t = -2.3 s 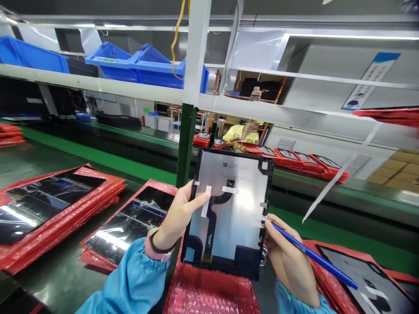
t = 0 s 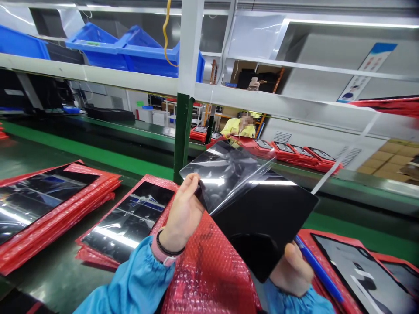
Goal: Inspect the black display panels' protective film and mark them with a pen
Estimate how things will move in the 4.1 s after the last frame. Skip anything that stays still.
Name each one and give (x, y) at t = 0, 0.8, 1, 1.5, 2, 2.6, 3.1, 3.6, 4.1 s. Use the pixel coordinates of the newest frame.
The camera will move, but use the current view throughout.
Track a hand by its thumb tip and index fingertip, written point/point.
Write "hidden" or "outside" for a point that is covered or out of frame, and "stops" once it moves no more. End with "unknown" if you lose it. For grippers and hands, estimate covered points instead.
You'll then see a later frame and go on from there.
black display panel: (252, 202) (207, 177) (208, 177) (219, 182) (219, 199) (213, 201) (227, 233) (228, 236) (228, 233)
blue pen: (321, 272) (267, 241) (271, 246) (293, 267) (306, 282) (315, 279) (327, 284) (305, 286) (273, 267)
left hand: (199, 176)/(197, 176) (188, 212)/(189, 213) (183, 205)/(186, 206) (172, 171)/(173, 171) (172, 169)/(174, 171) (173, 167)/(172, 172) (193, 180)/(191, 188) (192, 181)/(198, 193) (193, 192)/(200, 199)

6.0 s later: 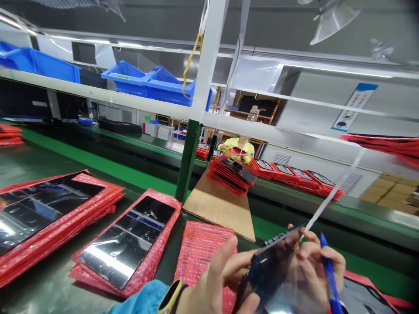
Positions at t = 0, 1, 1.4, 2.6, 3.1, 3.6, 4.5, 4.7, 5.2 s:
black display panel: (272, 275) (248, 270) (245, 268) (250, 274) (249, 281) (223, 294) (213, 306) (208, 305) (137, 240)
blue pen: (329, 272) (312, 263) (316, 264) (319, 271) (303, 260) (269, 263) (247, 278) (283, 279) (278, 277)
red bubble wrap sleeve: (204, 257) (204, 257) (204, 257) (204, 257) (204, 257) (204, 257) (214, 312) (210, 313) (137, 244)
left hand: (249, 308)/(229, 238) (252, 280)/(235, 206) (220, 212)/(226, 198) (227, 217)/(222, 195) (216, 202)/(222, 196) (192, 237)/(190, 225) (198, 267)/(193, 251) (195, 268)/(192, 250) (141, 221)/(147, 208)
right hand: (300, 250)/(325, 253) (277, 234)/(285, 229) (283, 240)/(290, 232) (285, 240)/(291, 237) (269, 237)/(279, 224) (245, 248)/(251, 240) (235, 256)/(239, 248) (262, 253)/(266, 248) (261, 256)/(259, 253)

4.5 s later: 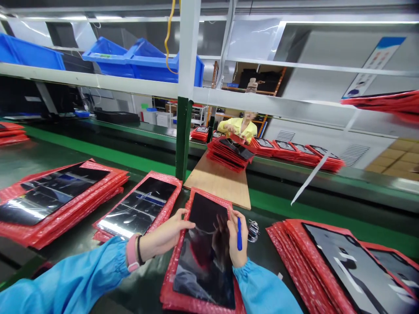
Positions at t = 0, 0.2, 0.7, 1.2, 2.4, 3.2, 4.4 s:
black display panel: (206, 249) (202, 249) (144, 210) (140, 208) (141, 202) stops
black display panel: hidden hidden (205, 244) (205, 244) (206, 243) (217, 219) (231, 195)
blue pen: (239, 234) (271, 233) (269, 233) (272, 252) (246, 255) (303, 255) (291, 227)
red bubble wrap sleeve: (205, 250) (203, 252) (144, 213) (140, 211) (141, 205) stops
left hand: (195, 226)/(192, 216) (193, 227)/(191, 215) (145, 196)/(150, 186) (138, 193)/(139, 185) (192, 216)/(190, 212) (213, 199)/(212, 184) (217, 180)/(218, 173)
right hand: (229, 218)/(233, 212) (253, 215)/(258, 211) (254, 219)/(254, 217) (265, 226)/(256, 219) (223, 243)/(232, 257) (271, 221)/(260, 221) (257, 194)/(255, 195)

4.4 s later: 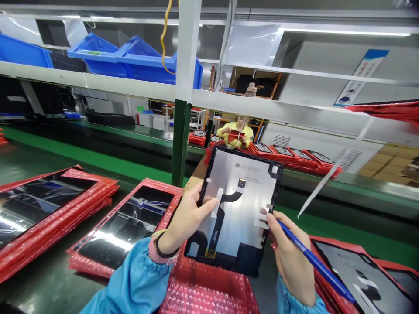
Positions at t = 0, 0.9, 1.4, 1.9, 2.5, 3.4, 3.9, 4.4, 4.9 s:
black display panel: (234, 211) (255, 214) (280, 216) (246, 207) (214, 188) (225, 194) (219, 209) (210, 214) (219, 238)
blue pen: (313, 258) (316, 261) (347, 289) (331, 277) (274, 256) (295, 282) (306, 296) (321, 310) (318, 289)
left hand: (221, 198)/(221, 188) (255, 279)/(263, 268) (213, 189)/(212, 197) (185, 178)/(187, 176) (171, 210)/(174, 209) (173, 172)/(176, 172) (171, 168)/(171, 169) (170, 167)/(170, 168) (186, 177)/(189, 187)
right hand: (267, 213)/(263, 212) (291, 236)/(268, 234) (325, 259)/(295, 238) (290, 242)/(274, 226) (241, 238)/(272, 202) (257, 253)/(261, 211) (260, 253)/(254, 245) (268, 264)/(255, 244) (258, 240)/(249, 229)

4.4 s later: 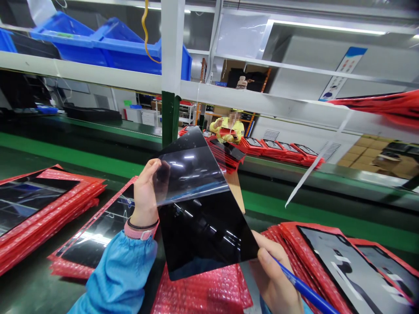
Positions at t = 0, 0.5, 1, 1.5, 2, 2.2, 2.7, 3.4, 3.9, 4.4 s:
black display panel: (202, 208) (211, 231) (212, 236) (212, 227) (233, 245) (235, 248) (247, 245) (232, 241) stops
blue pen: (303, 288) (301, 269) (273, 277) (251, 261) (322, 261) (314, 249) (300, 232) (296, 229) (300, 233) (295, 228)
left hand: (159, 163)/(158, 164) (176, 172)/(178, 182) (171, 178)/(180, 193) (180, 190)/(189, 198) (197, 217)/(191, 184) (207, 224)/(186, 178) (229, 254)/(213, 195) (205, 222)/(211, 187) (203, 191)/(206, 176) (204, 188)/(205, 176)
right hand: (256, 252)/(244, 234) (248, 230)/(239, 220) (225, 249)/(228, 216) (230, 241)/(249, 221) (270, 235)/(287, 245) (278, 230)/(300, 238) (275, 218)/(290, 216) (267, 209)/(274, 206) (267, 212)/(275, 209) (259, 211)/(263, 201)

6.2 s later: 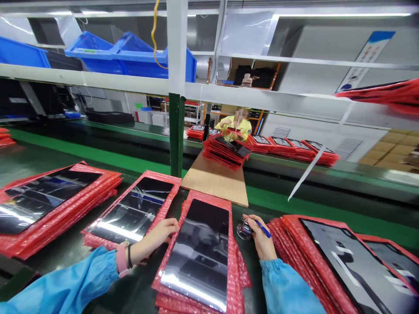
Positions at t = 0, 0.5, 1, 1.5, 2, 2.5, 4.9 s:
black display panel: (198, 251) (191, 248) (127, 211) (137, 210) stops
black display panel: hidden (199, 250) (199, 250) (199, 250) (199, 250) (202, 249) (236, 186)
blue pen: (261, 228) (269, 239) (246, 265) (238, 270) (252, 260) (251, 261) hidden
red bubble wrap sleeve: (198, 253) (190, 249) (128, 214) (137, 213) (134, 212) stops
left hand: (184, 229)/(176, 232) (189, 222)/(186, 221) (127, 193)/(123, 201) (138, 195)/(135, 186) (180, 240)/(181, 229) (195, 230)/(186, 223) (184, 164)/(185, 166)
right hand: (249, 218)/(249, 218) (258, 220)/(259, 218) (233, 243)/(222, 244) (214, 258)/(225, 273) (232, 239)/(234, 256) (230, 241)/(230, 255) unknown

